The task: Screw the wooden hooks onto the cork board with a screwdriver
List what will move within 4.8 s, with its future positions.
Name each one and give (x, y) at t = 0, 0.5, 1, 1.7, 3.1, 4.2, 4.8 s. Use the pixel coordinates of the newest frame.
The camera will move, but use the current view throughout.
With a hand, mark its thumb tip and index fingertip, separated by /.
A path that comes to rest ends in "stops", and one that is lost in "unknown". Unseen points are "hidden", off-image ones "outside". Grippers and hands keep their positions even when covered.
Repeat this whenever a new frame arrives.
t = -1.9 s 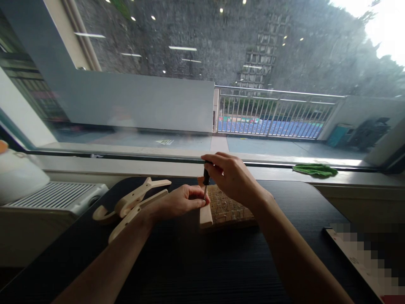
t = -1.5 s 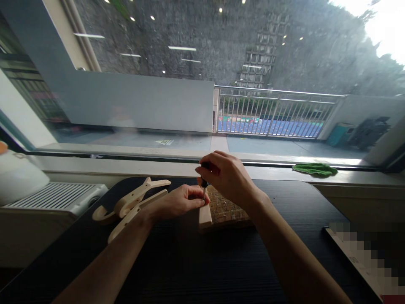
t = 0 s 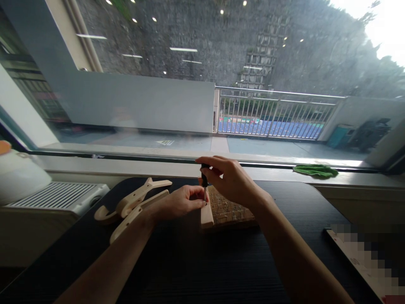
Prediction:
right hand: (209, 169)/(196, 162) (202, 171)/(199, 165) (207, 167)/(203, 164) (210, 171)/(198, 166) (206, 172)/(202, 167) (207, 171)/(203, 166) (211, 170)/(198, 162)

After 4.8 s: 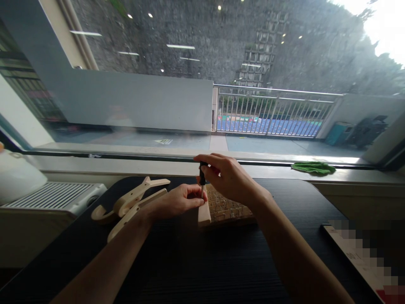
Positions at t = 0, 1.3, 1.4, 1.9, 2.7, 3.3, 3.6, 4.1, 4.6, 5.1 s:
right hand: (209, 168)/(195, 160) (202, 169)/(192, 162) (202, 169)/(194, 164) (202, 169)/(196, 162) (204, 172)/(190, 162) (197, 173)/(198, 167) (204, 172)/(191, 161) (201, 170)/(197, 166) (204, 168)/(195, 163) (200, 169)/(200, 167)

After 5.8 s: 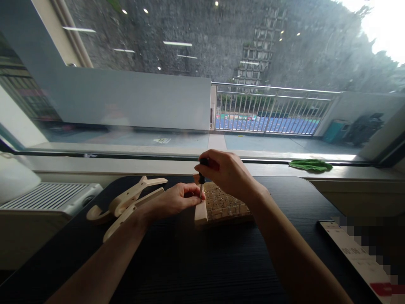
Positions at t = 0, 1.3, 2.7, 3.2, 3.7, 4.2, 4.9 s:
right hand: (199, 168)/(200, 165) (197, 172)/(190, 164) (201, 168)/(192, 161) stops

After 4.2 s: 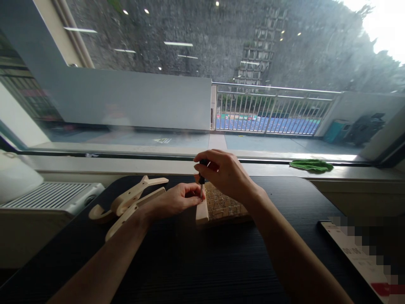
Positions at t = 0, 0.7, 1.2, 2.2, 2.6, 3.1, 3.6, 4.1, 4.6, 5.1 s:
right hand: (201, 166)/(194, 163) (198, 168)/(194, 161) (197, 169)/(191, 161) (202, 166)/(191, 160) (198, 168)/(200, 164) (201, 167)/(191, 161) (193, 173)/(189, 164) (203, 167)/(193, 161) (199, 169)/(193, 164) (206, 166)/(197, 163)

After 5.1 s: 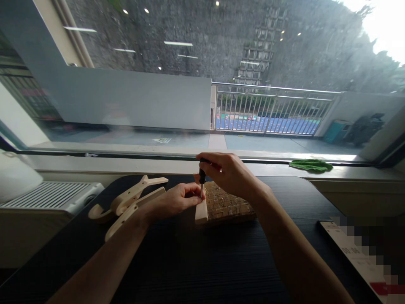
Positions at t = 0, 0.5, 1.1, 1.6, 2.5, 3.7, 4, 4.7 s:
right hand: (206, 165)/(196, 162) (197, 169)/(195, 169) (205, 167)/(195, 159) (204, 165)/(191, 159) (200, 168)/(191, 159) (204, 167)/(190, 158) (200, 169)/(192, 161) (204, 169)/(189, 163)

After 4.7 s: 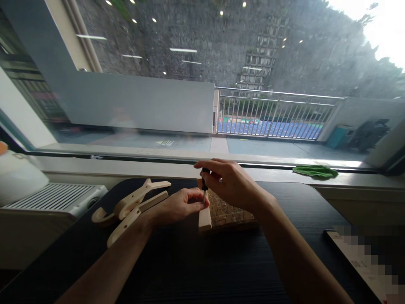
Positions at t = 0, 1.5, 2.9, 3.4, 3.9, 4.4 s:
right hand: (209, 175)/(194, 168) (201, 175)/(192, 166) (202, 176)/(196, 167) (203, 177)/(190, 169) stops

